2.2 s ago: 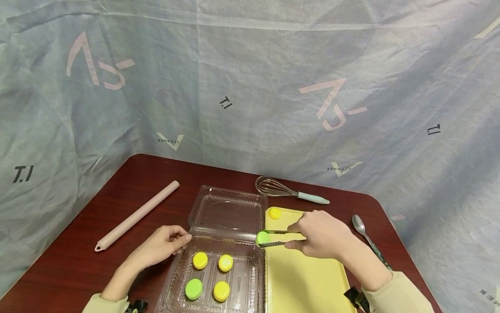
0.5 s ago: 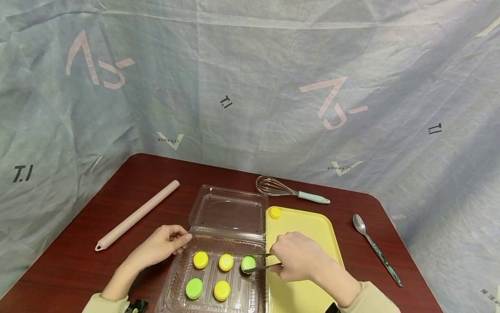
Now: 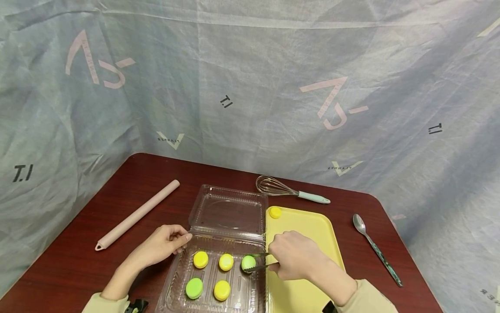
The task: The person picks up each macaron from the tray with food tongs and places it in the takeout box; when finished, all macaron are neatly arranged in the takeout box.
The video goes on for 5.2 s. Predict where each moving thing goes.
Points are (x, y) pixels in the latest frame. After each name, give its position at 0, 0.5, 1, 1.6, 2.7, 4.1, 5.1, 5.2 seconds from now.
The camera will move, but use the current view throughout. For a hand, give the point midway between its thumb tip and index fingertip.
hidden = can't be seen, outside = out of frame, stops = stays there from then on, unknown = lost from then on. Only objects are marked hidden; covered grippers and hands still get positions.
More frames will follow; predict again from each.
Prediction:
metal food tongs: (272, 259) (272, 259) (272, 258) (272, 259) (279, 255) (308, 214) stops
right hand: (279, 266) (278, 266) (278, 266) (278, 266) (281, 260) (307, 216) stops

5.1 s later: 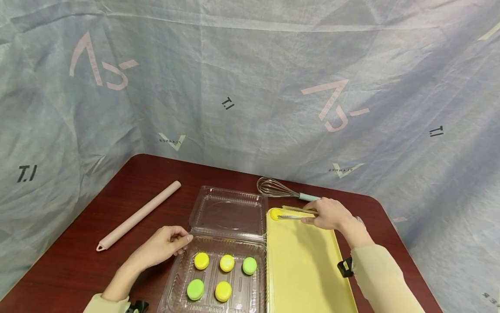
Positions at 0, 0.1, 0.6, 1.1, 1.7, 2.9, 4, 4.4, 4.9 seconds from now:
metal food tongs: (306, 214) (306, 214) (302, 214) (301, 212) (300, 211) (306, 212) (290, 241) (282, 261) (278, 274)
yellow macaron: (276, 214) (276, 214) (276, 213) (276, 213) (277, 213) (278, 214) (260, 244) (251, 266) (248, 280)
right hand: (304, 217) (304, 217) (300, 217) (299, 217) (297, 215) (306, 219) (292, 247) (284, 266) (281, 279)

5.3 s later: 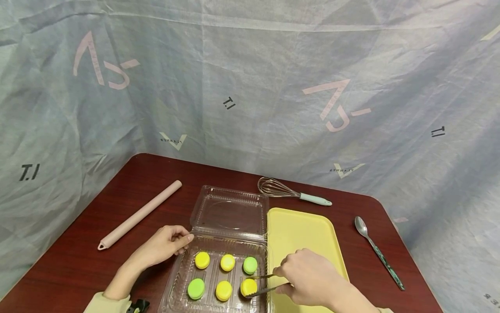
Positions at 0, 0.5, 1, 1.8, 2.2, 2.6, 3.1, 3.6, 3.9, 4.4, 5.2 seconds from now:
metal food tongs: (278, 281) (276, 285) (274, 288) (274, 288) (274, 287) (276, 285) (281, 279) (295, 261) (310, 248) (337, 236) (355, 239)
right hand: (282, 287) (281, 294) (282, 299) (282, 299) (279, 296) (278, 294) (279, 283) (292, 263) (310, 250) (339, 240) (359, 244)

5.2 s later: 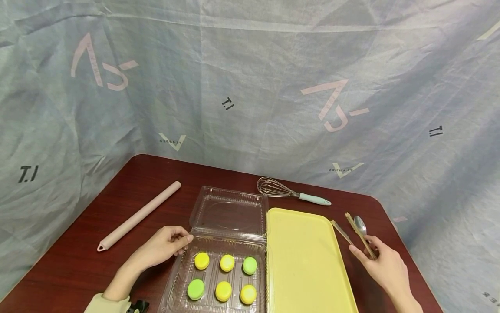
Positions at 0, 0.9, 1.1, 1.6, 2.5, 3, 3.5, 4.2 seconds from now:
metal food tongs: (354, 238) (361, 250) (362, 252) (362, 255) (362, 257) (374, 271) stops
right hand: (358, 243) (365, 256) (366, 258) (365, 260) (365, 260) (353, 246) (329, 235) (296, 215)

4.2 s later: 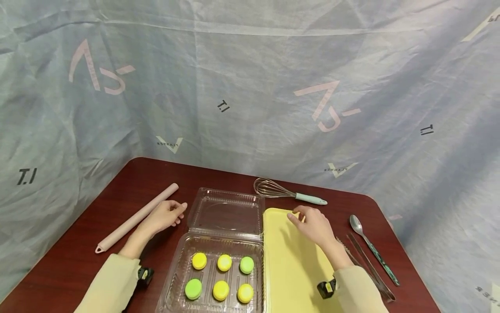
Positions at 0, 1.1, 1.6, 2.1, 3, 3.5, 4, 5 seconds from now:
clear plastic hinged takeout box: (220, 253) (220, 253) (220, 252) (220, 248) (221, 241) (222, 245) (220, 257) (220, 264)
left hand: (188, 210) (200, 201) (201, 199) (200, 190) (194, 183) (185, 198) (175, 227) (171, 283)
right hand: (292, 214) (265, 205) (267, 203) (269, 194) (279, 187) (285, 209) (285, 241) (273, 289)

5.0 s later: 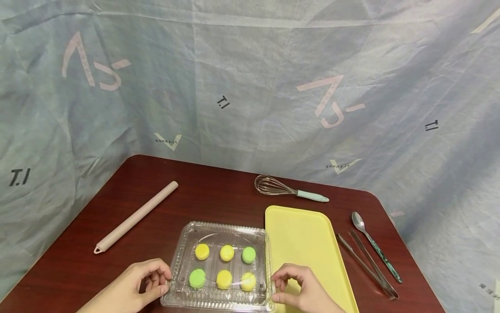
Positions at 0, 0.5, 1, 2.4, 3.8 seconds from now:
left hand: (172, 285) (171, 286) (171, 289) (169, 300) unknown
right hand: (275, 290) (275, 290) (275, 292) (275, 310) unknown

